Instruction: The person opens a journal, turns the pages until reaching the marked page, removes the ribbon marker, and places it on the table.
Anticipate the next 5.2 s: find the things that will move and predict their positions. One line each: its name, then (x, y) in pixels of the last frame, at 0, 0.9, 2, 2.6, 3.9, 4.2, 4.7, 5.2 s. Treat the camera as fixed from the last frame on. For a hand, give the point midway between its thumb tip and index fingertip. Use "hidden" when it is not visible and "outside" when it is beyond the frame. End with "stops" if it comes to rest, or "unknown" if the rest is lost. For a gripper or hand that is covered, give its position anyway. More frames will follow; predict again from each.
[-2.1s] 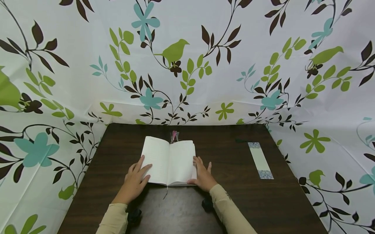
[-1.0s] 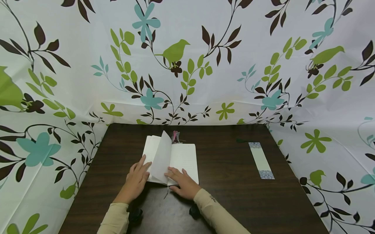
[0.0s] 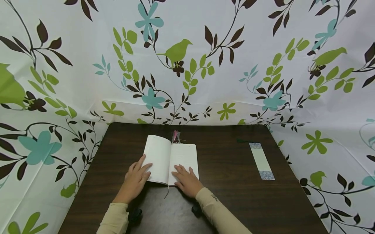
right hand: (171, 180) (188, 175) unknown

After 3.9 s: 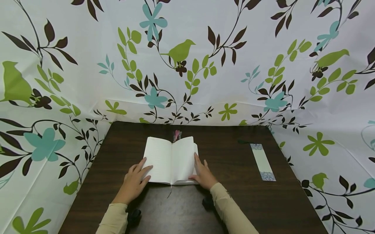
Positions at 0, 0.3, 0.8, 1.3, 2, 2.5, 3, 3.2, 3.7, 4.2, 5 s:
right hand: (189, 167) (183, 167) (165, 185) (165, 185) (176, 181) (187, 175) (192, 175) stops

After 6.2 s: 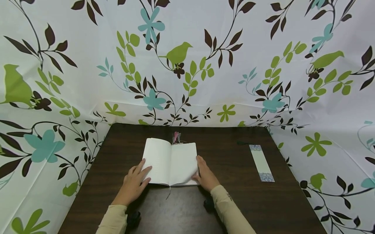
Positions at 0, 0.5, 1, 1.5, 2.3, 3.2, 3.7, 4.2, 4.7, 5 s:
cream bookmark with blue tassel: hidden (179, 162) (179, 162) (179, 162) (182, 163) (234, 164) (240, 164) stops
right hand: (192, 169) (179, 169) (164, 181) (162, 186) (178, 177) (235, 176) (243, 176) (219, 169) (195, 177) (194, 178)

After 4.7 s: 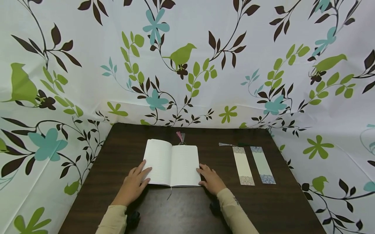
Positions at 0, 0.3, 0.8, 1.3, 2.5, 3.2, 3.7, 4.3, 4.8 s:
right hand: (197, 178) (195, 179) (194, 179) (190, 176) (164, 185) (181, 181) (194, 177) (193, 175) (194, 169)

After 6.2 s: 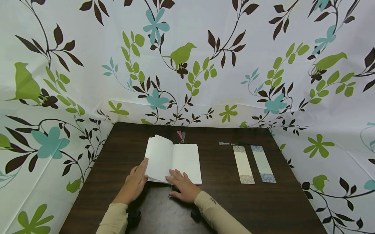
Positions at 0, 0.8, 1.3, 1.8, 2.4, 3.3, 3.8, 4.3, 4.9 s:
right hand: (164, 188) (177, 182) (191, 177) (194, 176) (195, 169) (175, 175) (164, 187) (174, 179) (192, 177)

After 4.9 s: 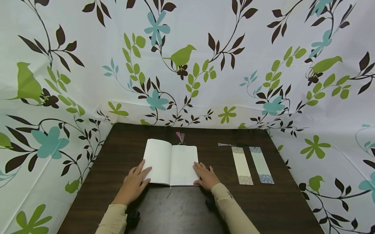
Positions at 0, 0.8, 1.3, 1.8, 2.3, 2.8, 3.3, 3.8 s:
cream bookmark with pink tassel: hidden hidden hidden (179, 164) (179, 164) (183, 164) (204, 164) (219, 164)
right hand: (191, 177) (192, 176) (185, 172) (168, 181) (162, 187) (176, 178) (201, 176) (218, 177)

